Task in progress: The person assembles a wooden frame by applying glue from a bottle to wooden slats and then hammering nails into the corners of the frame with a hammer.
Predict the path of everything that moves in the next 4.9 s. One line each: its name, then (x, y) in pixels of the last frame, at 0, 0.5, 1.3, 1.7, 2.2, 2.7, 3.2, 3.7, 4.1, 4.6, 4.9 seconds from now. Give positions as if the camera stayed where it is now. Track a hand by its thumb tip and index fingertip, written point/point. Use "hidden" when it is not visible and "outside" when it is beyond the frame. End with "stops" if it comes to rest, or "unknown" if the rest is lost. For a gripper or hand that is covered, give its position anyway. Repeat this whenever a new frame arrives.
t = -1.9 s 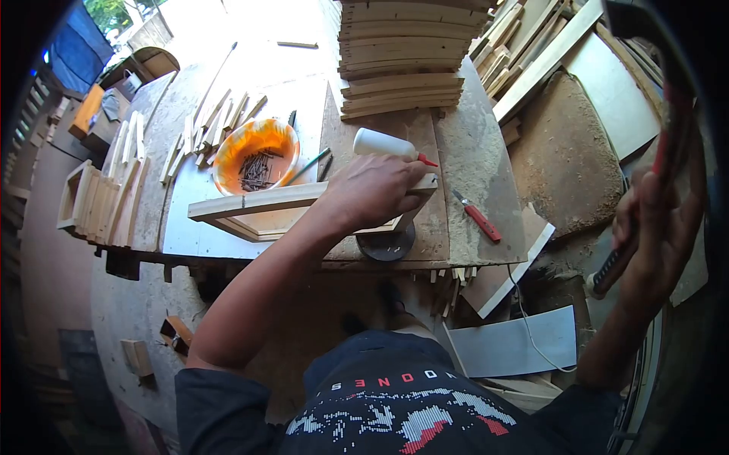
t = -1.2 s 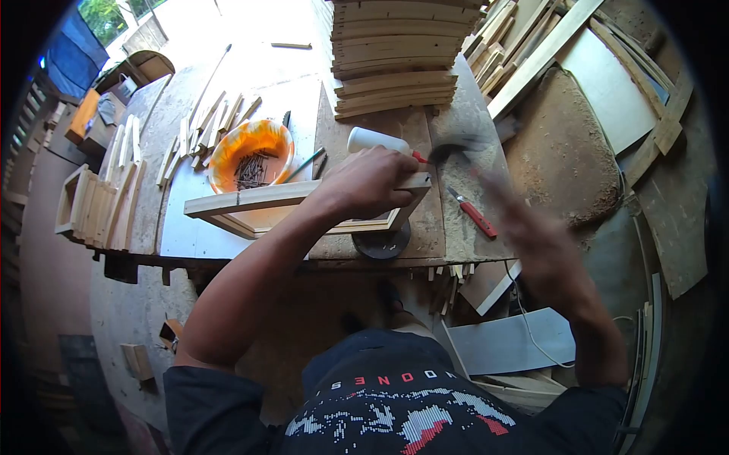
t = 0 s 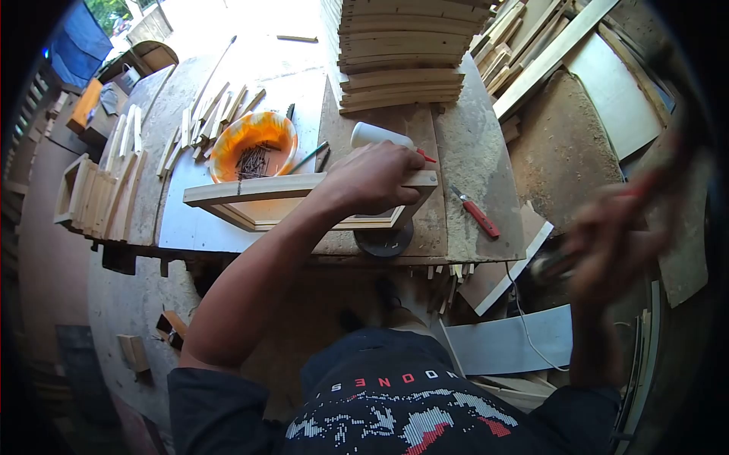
claw hammer with red and black handle: (644, 188) (503, 199) (437, 164) (448, 167) (462, 195) (459, 192) (463, 191) (456, 181) (452, 173) (451, 152) (399, 102)
rectangular wooden frame: (305, 200) (305, 201) (286, 205) (311, 219) (326, 244) (327, 244) (329, 242) (324, 233) (322, 228) (324, 209) (291, 167)
small metal nail: hidden hidden hidden hidden hidden hidden hidden (252, 146) (254, 144) (256, 143) (232, 137)
left hand: (413, 194)/(408, 178) (414, 199)/(413, 173) (422, 186)/(406, 148) (177, 157)/(173, 151) (256, 159)/(257, 159) (249, 153)/(249, 153) (268, 158)/(266, 156) (250, 139)/(251, 141) (272, 176)/(271, 173) (246, 136)/(250, 136) (216, 131)/(221, 130)
right hand: (598, 192)/(592, 160) (511, 224)/(502, 176) (429, 172)/(425, 164) (432, 186)/(434, 173) (446, 209)/(459, 190) (445, 200)/(459, 184) (446, 197)/(460, 181) (441, 184)/(454, 171) (439, 176)/(451, 165) (437, 156)/(444, 150) (380, 105)/(393, 103)

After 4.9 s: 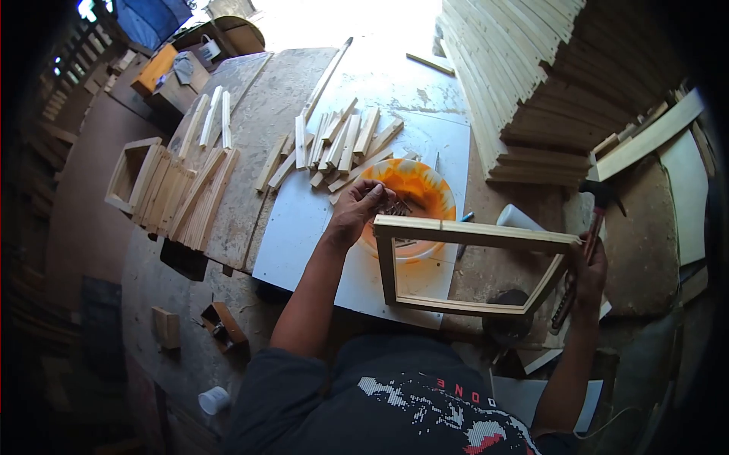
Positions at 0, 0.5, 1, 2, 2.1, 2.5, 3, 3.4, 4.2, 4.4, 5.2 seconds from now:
claw hammer with red and black handle: (589, 245) (490, 184) (542, 242) (547, 346) (540, 344) (537, 345) (541, 342) (546, 339) (563, 335) (565, 338) (559, 350)
rectangular wooden frame: (473, 267) (409, 243) stops
small metal nail: (399, 201) (272, 225) (458, 315) (501, 329) (500, 330) (498, 332) (500, 332) (501, 331) (522, 345) (521, 339) (515, 340)
left hand: (379, 187)/(383, 186) (254, 213)/(253, 202) (441, 318)/(438, 314) (492, 332)/(489, 337) (493, 333)/(488, 338) (493, 333)/(489, 339) (495, 335)/(489, 340) (495, 335)/(489, 338) (526, 343)/(525, 339) (524, 339)/(519, 335) (515, 344)/(515, 348)
right hand: (576, 242)/(580, 237) (478, 178)/(483, 179) (537, 244)/(532, 235) (545, 356)/(545, 342) (542, 353)/(536, 339) (539, 353)/(533, 340) (543, 352)/(537, 336) (548, 349)/(545, 333) (561, 345)/(563, 327) (563, 347)/(566, 328) (560, 358)/(557, 343)

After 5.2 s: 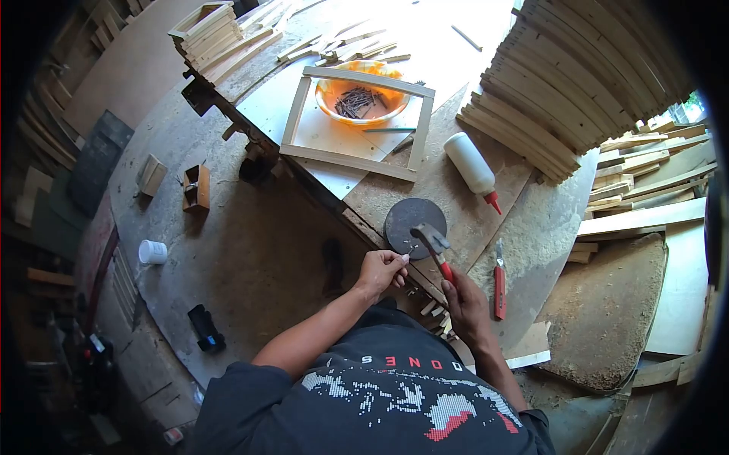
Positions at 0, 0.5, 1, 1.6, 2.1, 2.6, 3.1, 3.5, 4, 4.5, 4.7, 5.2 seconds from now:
claw hammer with red and black handle: (448, 274) (461, 267) (455, 265) (506, 265) (476, 258) (496, 289) (471, 276) (433, 255) (461, 192) (526, 165) (605, 246) (607, 301)
rectangular wooden frame: (358, 122) (358, 122) (358, 122) (358, 122) (358, 122) (358, 122) (358, 122) (366, 130) (358, 122) (375, 130) (455, 183) (502, 241)
small metal nail: (409, 253) (409, 253) (407, 251) (406, 251) (403, 250) (400, 207) hidden hidden hidden hidden hidden (439, 116)
left hand: (407, 257)/(407, 265) (406, 256)/(407, 265) (405, 254)/(406, 265) (405, 255)/(406, 266) (399, 250)/(399, 261) (412, 203)/(408, 202) (374, 137)/(373, 137) (303, 66)/(301, 69) (272, 66)/(275, 63) (247, 69)/(250, 64) (332, 95)/(334, 89) (427, 139)/(434, 132)
right hand: (445, 285)/(448, 264) (459, 278)/(462, 260) (453, 273)/(454, 259) (497, 283)/(495, 256) (474, 266)/(471, 256) (488, 295)/(485, 287) (455, 278)/(456, 281) (417, 252)/(420, 255) (444, 181)/(461, 180) (521, 151)/(523, 149) (601, 232)/(602, 224) (605, 288)/(606, 283)

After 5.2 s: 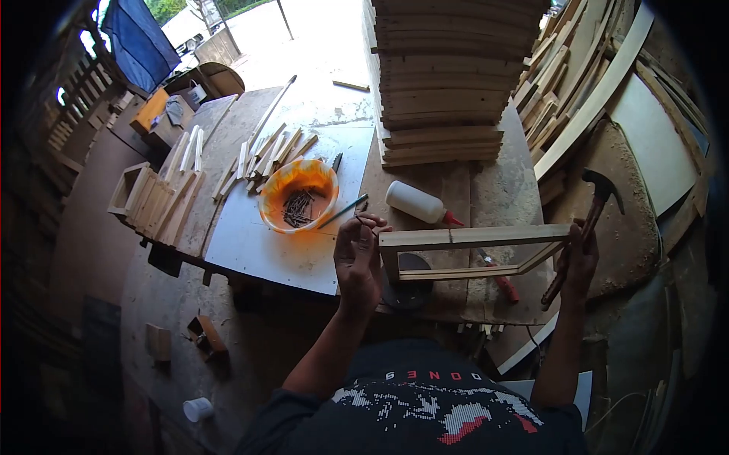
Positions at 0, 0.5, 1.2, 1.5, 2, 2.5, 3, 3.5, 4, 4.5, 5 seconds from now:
claw hammer with red and black handle: (584, 233) (584, 235) (584, 235) (582, 238) (449, 241) (445, 241) (445, 239) (446, 238) (444, 238) (445, 243) (477, 221)
small metal nail: (364, 209) (370, 223) (371, 233) (372, 238) stops
left hand: (366, 232)/(369, 223) (375, 233)/(383, 232) (383, 239)/(389, 237) (381, 242)/(386, 240) (384, 258)/(379, 234) (389, 255)/(386, 236) (391, 255)/(389, 237) (386, 255)/(388, 235) (404, 243)/(402, 236) (404, 242)/(403, 243) (404, 242)/(403, 242)
right hand: (575, 226)/(575, 220) (574, 230)/(575, 224) (573, 229)/(574, 224) (554, 231)/(558, 224) (424, 246)/(427, 232) (422, 245)/(425, 235) (423, 245)/(427, 233) (425, 243)/(430, 230) (422, 244)/(428, 229) (452, 258)/(454, 212) (475, 259)/(472, 208)

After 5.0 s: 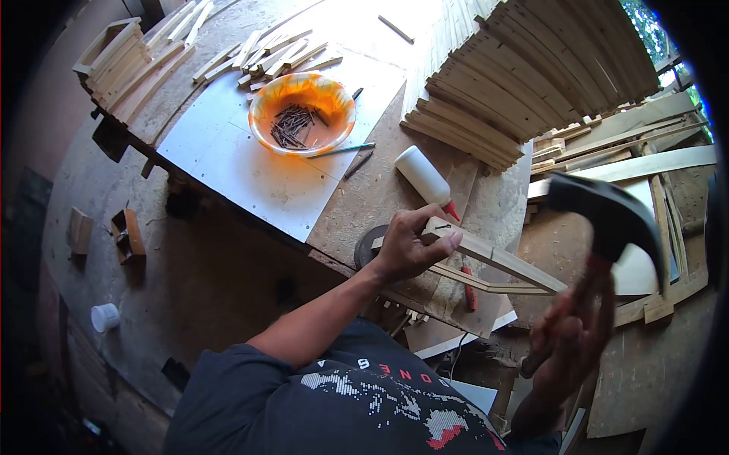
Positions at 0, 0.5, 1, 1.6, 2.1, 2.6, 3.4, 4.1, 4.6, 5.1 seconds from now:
claw hammer with red and black handle: (590, 282) (537, 287) (508, 268) (602, 311) (495, 270) (552, 267) (578, 308) (563, 294) (432, 173) (233, 75)
rectangular wooden frame: (478, 259) (475, 259) (479, 259) (473, 261) (473, 264) (474, 260) (493, 267) (476, 220) (166, 70) (146, 122)
left hand: (457, 238)/(446, 233) (458, 239)/(447, 234) (457, 235)/(451, 230) (456, 236)/(448, 232) (461, 235)/(453, 225) (455, 240)/(453, 225) (451, 233)/(444, 208) (397, 225)/(395, 215) (80, 161)/(100, 150) (106, 149)/(120, 143)
right hand: (580, 316)/(583, 264) (517, 317)/(528, 285) (507, 297)/(512, 253) (544, 319)/(551, 282) (494, 293)/(494, 254) (528, 293)/(536, 254) (567, 295)/(564, 290) (560, 282)/(556, 274) (415, 146)/(422, 128) (217, 69)/(224, 67)

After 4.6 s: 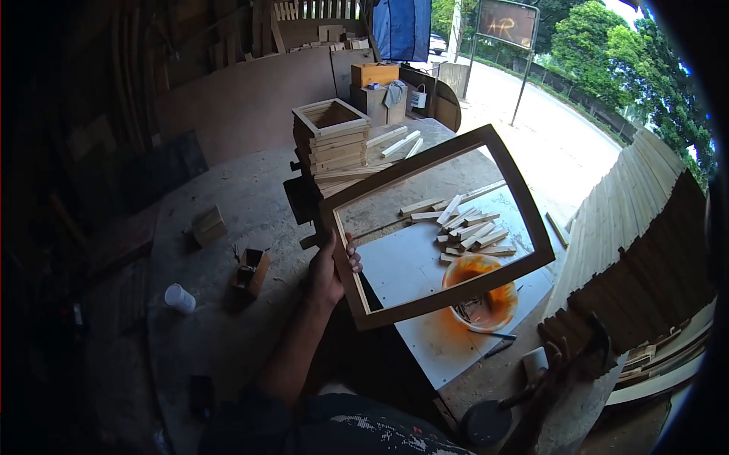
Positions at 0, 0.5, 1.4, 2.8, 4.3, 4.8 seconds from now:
claw hammer with red and black handle: (560, 373) (465, 251) (447, 239) (415, 165) (403, 215) (400, 216)
rectangular wooden frame: (435, 225) (373, 233) (374, 237) (313, 95) (325, 108) (324, 107)
left hand: (329, 230)/(349, 237) (318, 219)/(329, 223) (315, 219)/(334, 235) (289, 105)/(298, 112) (335, 133)/(333, 128) (337, 129)/(333, 126)
right hand: (560, 355)/(565, 341) (456, 240)/(456, 237) (444, 227)/(438, 236) (412, 156)/(417, 159) (402, 206)/(404, 211) (398, 207)/(399, 212)

